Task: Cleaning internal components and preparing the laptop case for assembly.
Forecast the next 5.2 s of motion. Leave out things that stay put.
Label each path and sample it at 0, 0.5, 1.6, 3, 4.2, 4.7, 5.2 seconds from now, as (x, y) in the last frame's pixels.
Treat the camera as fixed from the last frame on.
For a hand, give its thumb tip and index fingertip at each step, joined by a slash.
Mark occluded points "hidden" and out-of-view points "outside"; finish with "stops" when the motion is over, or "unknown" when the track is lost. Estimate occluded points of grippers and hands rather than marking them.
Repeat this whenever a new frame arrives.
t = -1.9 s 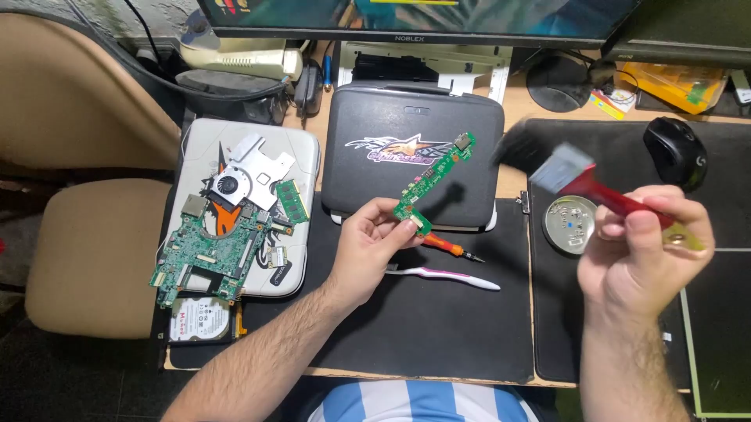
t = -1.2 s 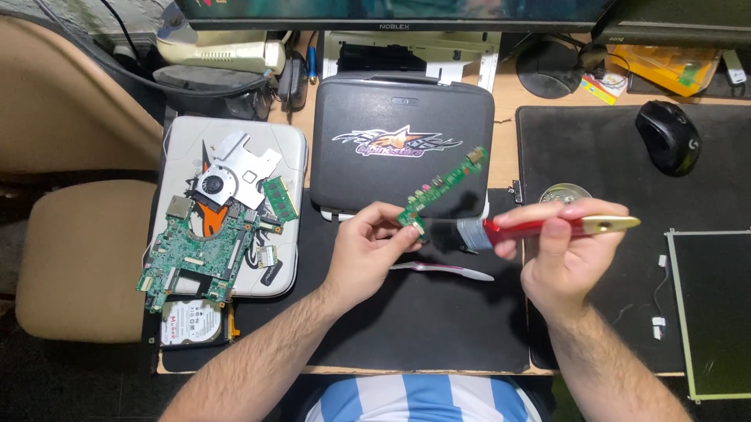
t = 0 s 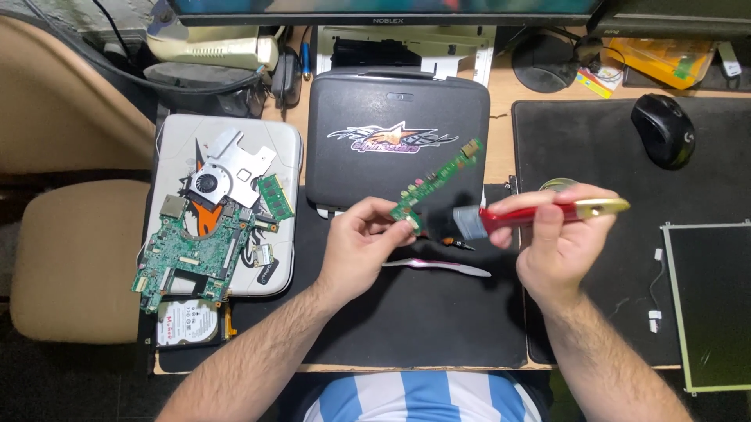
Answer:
small L-shaped green circuit board: (434, 184) (436, 183) (419, 241) (417, 234) stops
red-handled paintbrush: (516, 217) (506, 225) (508, 248) (525, 242) (500, 197) (509, 201) (509, 201)
left hand: (411, 225)/(404, 217) (408, 225)/(407, 211) (411, 230)/(420, 215) (414, 243)/(418, 199) (397, 224)/(406, 186) (403, 227)/(404, 189) (428, 253)/(431, 202)
right hand: (553, 203)/(562, 202) (520, 200)/(528, 199) (535, 216)/(524, 218) (504, 243)/(532, 238) (501, 216)/(488, 197) (503, 234)/(488, 203) (460, 241)/(445, 232)

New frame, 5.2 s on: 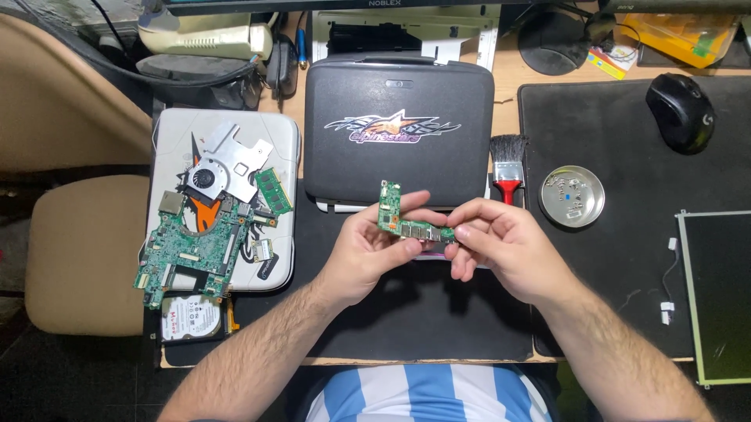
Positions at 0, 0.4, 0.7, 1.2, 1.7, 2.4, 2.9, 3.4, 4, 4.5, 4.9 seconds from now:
small L-shaped green circuit board: (411, 229) (405, 210) (409, 199) (412, 222) (396, 229) (436, 249) (412, 211) (408, 218) (445, 186) (418, 158) (419, 163)
pink and white toothbrush: (437, 257) (437, 257) (437, 257) (437, 257) (426, 264) (473, 241) (504, 231) (471, 250) (478, 234) (447, 240) (438, 241)
left hand: (425, 247)/(428, 193) (406, 217)/(408, 198) (411, 214)/(418, 193) (396, 216)/(400, 203) (396, 212)/(397, 185) (429, 262)/(429, 237) (421, 233)/(414, 199) (420, 234)/(419, 236) (425, 230)/(427, 224) (401, 210)/(398, 190) (402, 212)/(399, 195)
right hand: (459, 232)/(444, 224) (449, 237)/(433, 221) (451, 226)/(432, 211) (432, 256)/(422, 240) (433, 269)/(439, 265) (437, 252)/(435, 237) (453, 230)/(470, 225) (433, 241)/(429, 230) (439, 233)/(438, 221) (442, 233)/(441, 221) (446, 228)/(437, 218)

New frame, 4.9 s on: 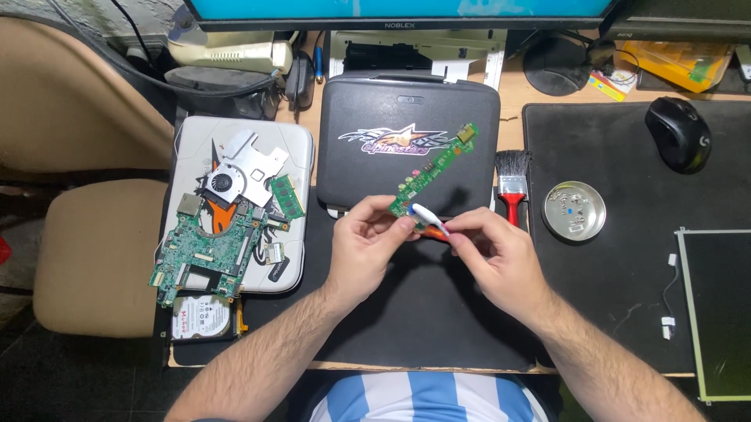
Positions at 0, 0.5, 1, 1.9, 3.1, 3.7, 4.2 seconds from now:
small L-shaped green circuit board: (428, 173) (420, 166) (439, 180) (424, 168) (413, 163) (425, 171) (387, 145)
left hand: (411, 220)/(409, 203) (403, 214)/(401, 203) (420, 226)/(416, 214) (409, 217)/(404, 205) (401, 212)/(397, 201) (408, 218)/(403, 206) (383, 195)/(376, 182)

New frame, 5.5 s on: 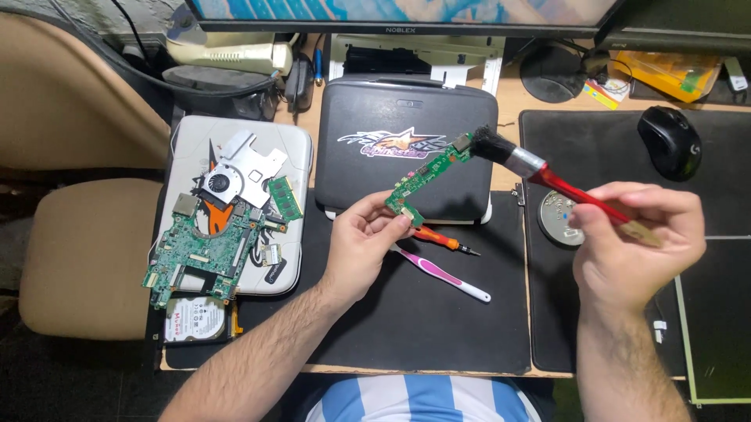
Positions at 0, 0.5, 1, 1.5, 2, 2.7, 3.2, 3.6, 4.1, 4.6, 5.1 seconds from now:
small L-shaped green circuit board: (427, 172) (446, 189) (445, 189) (445, 190) (455, 195) (444, 190) (459, 196) (446, 191) (448, 193) (429, 175) (429, 177)
red-handled paintbrush: (561, 185) (509, 231) (519, 232) (503, 231) (516, 225) (502, 227) (519, 222) (501, 228) (498, 227) (538, 227) (504, 181)
left hand: (407, 218)/(406, 196) (420, 232)/(421, 219) (417, 228)/(417, 211) (417, 226)/(417, 211) (422, 230)/(424, 214) (417, 226)/(418, 207) (425, 232)/(429, 213) (416, 228)/(419, 208) (416, 230)/(418, 211) (405, 217)/(407, 206) (407, 219)/(408, 202)
right hand: (574, 200)/(630, 202) (544, 233)/(537, 221) (569, 232)/(556, 214) (541, 230)/(533, 217) (568, 230)/(558, 211) (540, 221)/(534, 211) (572, 226)/(561, 207) (549, 222)/(540, 211) (552, 226)/(540, 211) (584, 230)/(576, 212) (492, 215)/(491, 210)

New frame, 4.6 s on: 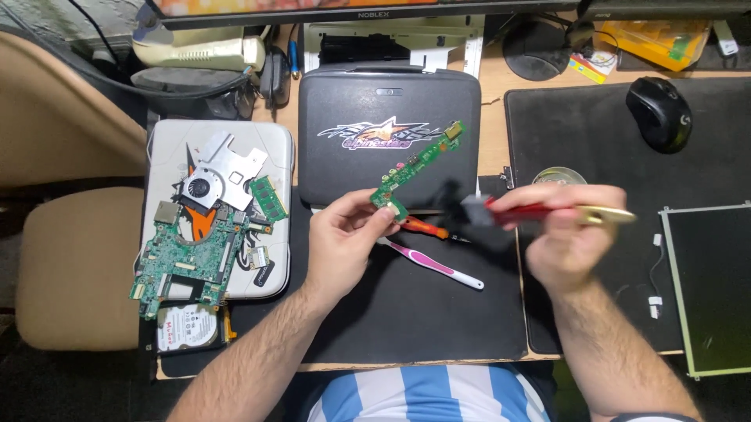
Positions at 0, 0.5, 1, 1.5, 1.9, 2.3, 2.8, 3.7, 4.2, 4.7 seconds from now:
small L-shaped green circuit board: (412, 166) (413, 168) (462, 231) (460, 230) (448, 234) (447, 227) (377, 300) (294, 290) (286, 283) (279, 296)
red-handled paintbrush: (526, 212) (491, 167) (488, 179) stops
left hand: (390, 211)/(392, 199) (392, 212)/(394, 195) (417, 237)/(429, 233) outside outside outside (361, 338)/(343, 323) (278, 319)/(275, 307) (269, 312)/(267, 310) (338, 322)/(349, 314)
right hand: (569, 215)/(562, 196) (480, 203)/(478, 198) (486, 205)/(471, 191) (471, 202)/(490, 182) (458, 210)/(470, 199) (471, 202)/(473, 197) (374, 307)/(370, 298) (320, 277)/(308, 268) (311, 286)/(302, 276) (367, 331)/(398, 333)

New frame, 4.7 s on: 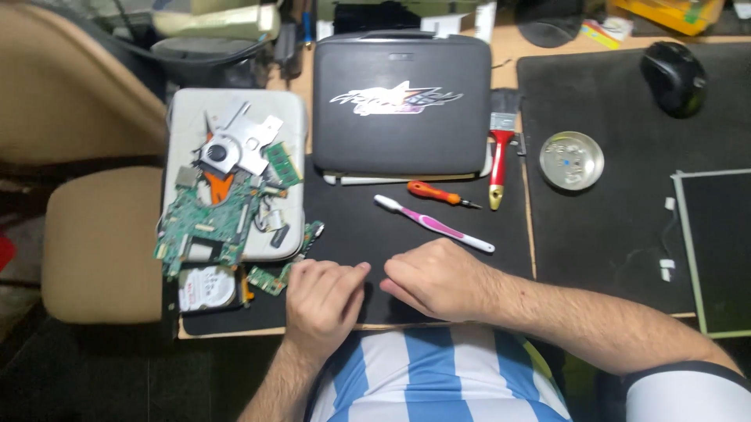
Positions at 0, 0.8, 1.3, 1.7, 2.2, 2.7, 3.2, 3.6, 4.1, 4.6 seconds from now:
pink and white toothbrush: (434, 223) (434, 223) (434, 223) (434, 223) (434, 223) (434, 223) (434, 223) (453, 198) (442, 215) (441, 212)
short black cable with white connectors: (665, 238) (665, 238) (665, 238) (662, 236) (550, 239) (423, 199) (412, 217) (393, 199) (427, 206) (429, 210)
left hand: (354, 276)/(365, 266) (449, 227)/(449, 223) (447, 218)/(444, 213) (461, 230)/(451, 231) (458, 210)/(481, 223) (415, 190)/(420, 177) (407, 181)/(415, 162) (392, 177)/(399, 163) (407, 181)/(407, 165) (405, 180)/(408, 166)
right hand: (382, 283)/(412, 286) (456, 233)/(466, 235) (485, 244)/(514, 254) (656, 254)/(684, 246) (569, 253)/(565, 258) (444, 190)/(433, 196) (417, 223)/(417, 215) (447, 203)/(441, 188) (439, 213)/(436, 192) (440, 212)/(435, 197)

